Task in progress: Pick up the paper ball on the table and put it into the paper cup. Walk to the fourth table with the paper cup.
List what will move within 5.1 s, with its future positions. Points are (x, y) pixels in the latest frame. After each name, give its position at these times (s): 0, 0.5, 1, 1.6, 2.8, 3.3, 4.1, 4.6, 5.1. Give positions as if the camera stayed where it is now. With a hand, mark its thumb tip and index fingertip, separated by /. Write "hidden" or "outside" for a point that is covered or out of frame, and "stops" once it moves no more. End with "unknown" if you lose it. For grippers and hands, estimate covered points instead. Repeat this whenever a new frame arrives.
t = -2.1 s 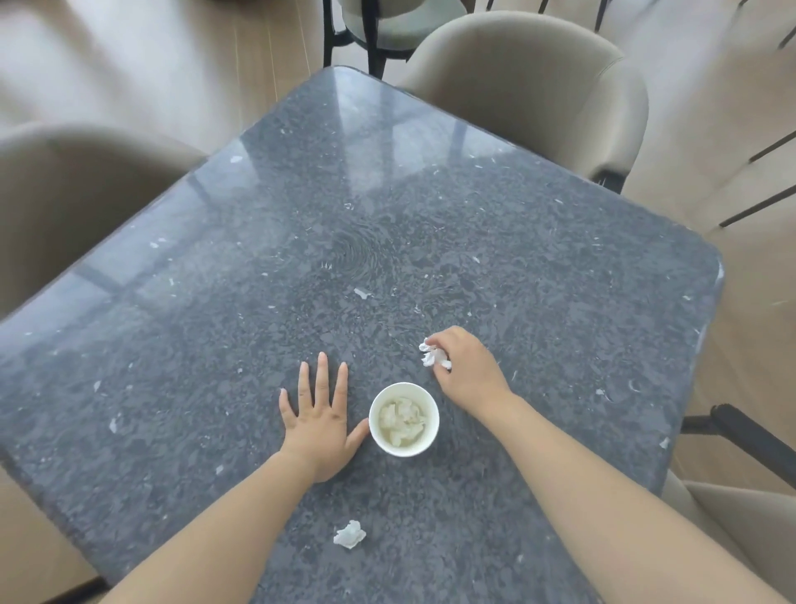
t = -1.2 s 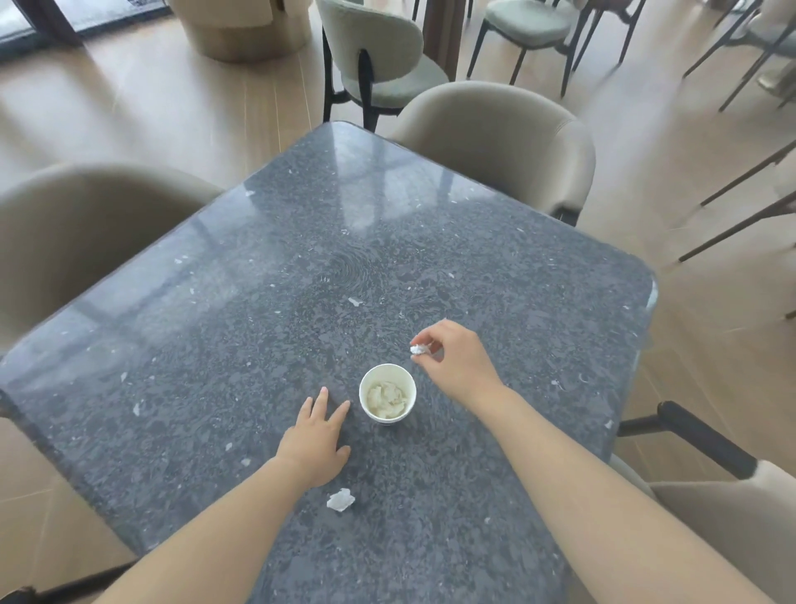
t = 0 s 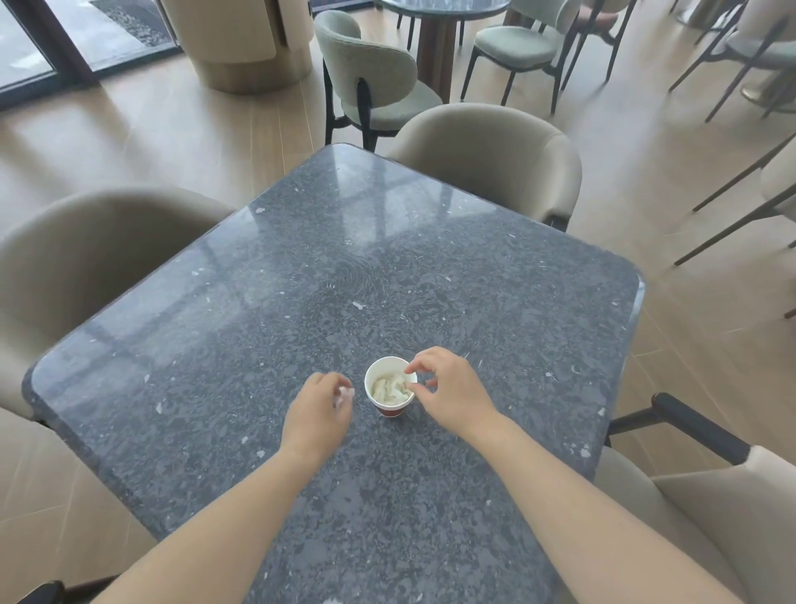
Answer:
stack of red paper cups: (391, 386) (385, 385) (399, 389) (647, 505) hidden hidden hidden hidden hidden
left hand: (348, 388)/(350, 387) (377, 402)/(378, 367) (396, 416)/(391, 358) (663, 574)/(662, 434) unknown
right hand: (410, 382)/(405, 373) (412, 403)/(400, 385) (410, 409)/(407, 401) (672, 571)/(697, 553) unknown

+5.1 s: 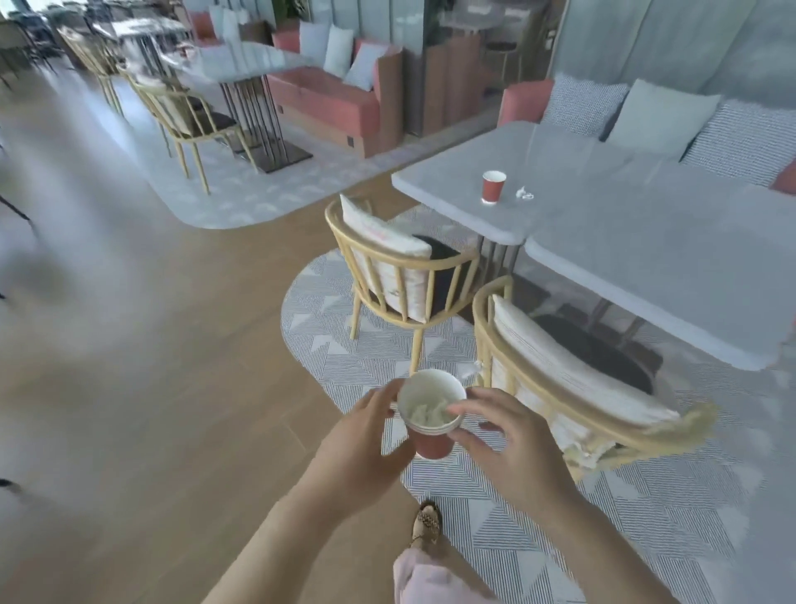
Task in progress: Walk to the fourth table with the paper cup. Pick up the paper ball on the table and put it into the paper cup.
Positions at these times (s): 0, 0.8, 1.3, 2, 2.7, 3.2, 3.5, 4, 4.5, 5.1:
stack of red paper cups: (432, 412) (439, 180) (482, 160) (523, 185) (519, 212) (519, 212) (519, 212) (519, 212) (518, 207) (504, 193)
red paper cup: (493, 187) (493, 187) (493, 187) (498, 183) (504, 183) (504, 180) (502, 169) (499, 164) (499, 172) (482, 160)
white paper ball: (525, 194) (525, 194) (525, 194) (525, 194) (525, 194) (533, 196) (528, 166) (511, 162) hidden hidden
left hand: (421, 438)/(409, 375) (430, 192)/(435, 170) (470, 168)/(482, 149) (503, 182)/(511, 171) (506, 183)/(514, 176) (505, 184)/(515, 176) (499, 180)/(509, 158) (487, 170)/(495, 157) (489, 173)/(499, 179) (478, 156)/(484, 161)
right hand: (450, 435)/(446, 412) (445, 194)/(447, 183) (483, 173)/(488, 162) (524, 191)/(527, 186) (530, 197)/(530, 189) (531, 195)/(531, 197) (523, 167)/(523, 166) (509, 165)/(503, 159) (519, 175)/(517, 175) (509, 164)/(505, 166)

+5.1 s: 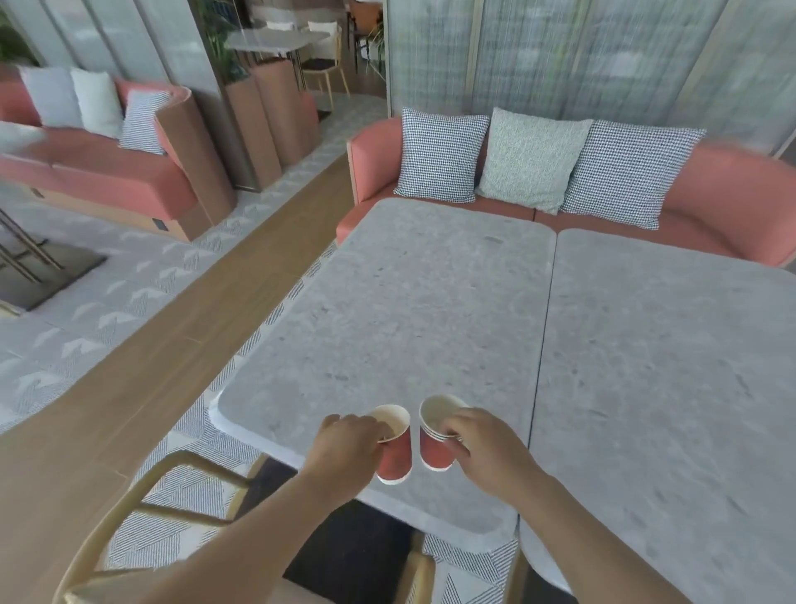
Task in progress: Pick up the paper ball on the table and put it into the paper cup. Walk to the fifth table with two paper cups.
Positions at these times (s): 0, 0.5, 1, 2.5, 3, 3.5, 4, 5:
stack of red paper cups: (439, 431) (251, 582) hidden hidden hidden hidden hidden hidden
red paper cup: (391, 442) outside hidden hidden hidden hidden hidden hidden
left hand: (377, 432)/(392, 427) outside unknown
right hand: (449, 436)/(443, 438) outside unknown

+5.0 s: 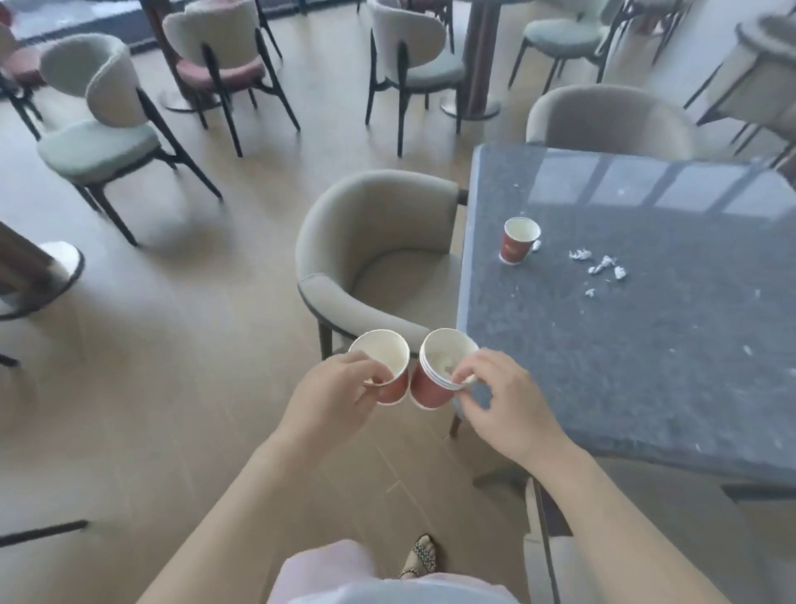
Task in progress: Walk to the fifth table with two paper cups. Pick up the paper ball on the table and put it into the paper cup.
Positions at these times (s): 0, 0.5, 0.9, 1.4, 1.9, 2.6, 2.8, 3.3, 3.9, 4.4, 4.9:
stack of red paper cups: (443, 366) (530, 282) (558, 270) (568, 248) (560, 257) (552, 263) stops
red paper cup: (382, 365) (487, 266) (528, 217) (537, 207) (531, 232) (524, 237) stops
white paper ball: (580, 254) (580, 254) (580, 254) (580, 254) (580, 254) (580, 254) (580, 257) (568, 274) (553, 233) hidden hidden
left hand: (373, 390)/(391, 386) (475, 270)/(487, 270) (521, 216)/(530, 217) (535, 208)/(541, 210) (542, 230)/(543, 228) (567, 214)/(571, 216) (548, 233)/(558, 234) (537, 238)/(544, 241) (522, 224)/(531, 217) (531, 221)/(538, 213) (603, 241)/(610, 240)
right hand: (465, 394)/(458, 386) (535, 297)/(533, 286) (563, 279)/(561, 268) (572, 250)/(572, 248) (562, 259)/(561, 253) (587, 239)/(586, 234) (580, 244)/(581, 236) (572, 258)/(569, 261) (548, 217)/(545, 218) (553, 227)/(550, 219) (617, 260)/(621, 255)

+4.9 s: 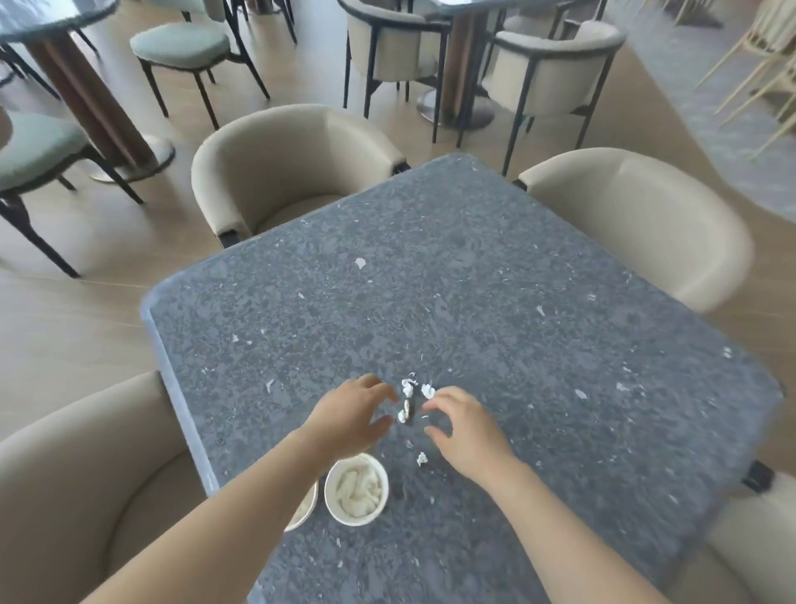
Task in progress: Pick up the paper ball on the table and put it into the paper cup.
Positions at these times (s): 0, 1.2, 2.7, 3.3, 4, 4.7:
red paper cup: (302, 504) (302, 504) (302, 504) (298, 497) (324, 415) (335, 400)
red paper cup: (302, 508) (302, 508) (302, 508) (301, 506) (326, 421) (337, 406)
twisted white paper ball: (407, 400) (407, 421) (291, 464) hidden hidden hidden
white paper ball: (428, 391) (423, 417) (335, 452) hidden hidden hidden
left hand: (393, 413)/(397, 394) (398, 418)/(414, 399) (296, 466)/(310, 455) (299, 518)/(307, 464) (330, 439)/(331, 399) (339, 424)/(344, 386)
right hand: (424, 424)/(422, 407) (421, 420)/(416, 410) (346, 453)/(339, 448) (369, 484)/(362, 468) (402, 409)/(401, 396) (411, 404)/(416, 409)

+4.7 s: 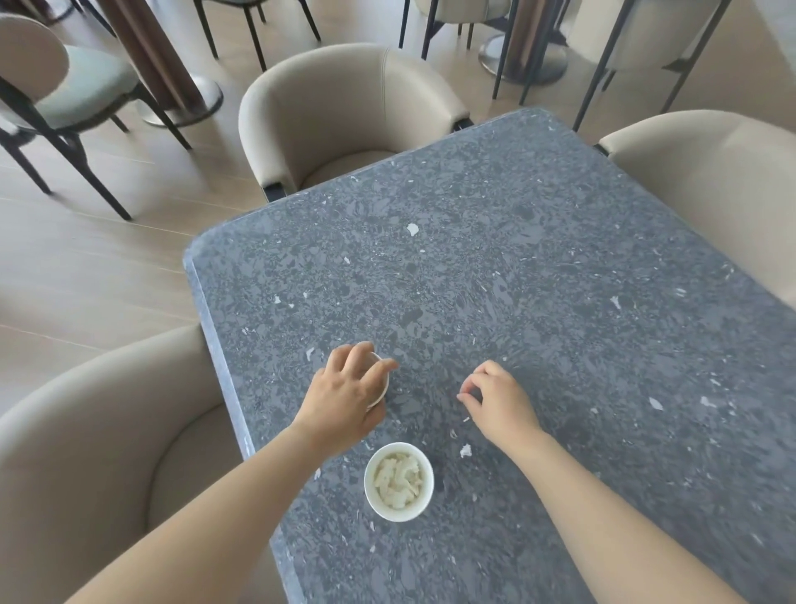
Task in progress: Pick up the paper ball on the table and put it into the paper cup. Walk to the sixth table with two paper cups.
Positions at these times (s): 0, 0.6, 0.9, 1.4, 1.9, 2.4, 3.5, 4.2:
stack of red paper cups: (398, 482) (398, 482) (398, 482) (398, 482) (398, 482) (398, 482) (396, 487) (357, 559)
red paper cup: (378, 379) (377, 407) (377, 406) (376, 417) (364, 433) (345, 468) (331, 460) (279, 564)
red paper cup: (379, 385) (378, 413) (378, 413) (378, 423) (366, 441) (348, 482) (343, 475) (287, 600)
tiny white paper scrap: (465, 451) (465, 451) (465, 451) (471, 459) (452, 446) (415, 476) hidden hidden
left hand: (382, 407)/(389, 366) (386, 428)/(391, 390) (387, 429)/(390, 389) (388, 437)/(391, 395) (370, 465)/(387, 406) (344, 503)/(364, 427) (336, 502)/(355, 454) (272, 599)/(302, 566)
right hand: (459, 392)/(464, 398) (464, 415)/(463, 414) (470, 419)/(474, 426) (462, 454)/(465, 461) (436, 443)/(441, 453) (418, 484)/(405, 477) (431, 520)/(399, 504) outside/(345, 588)

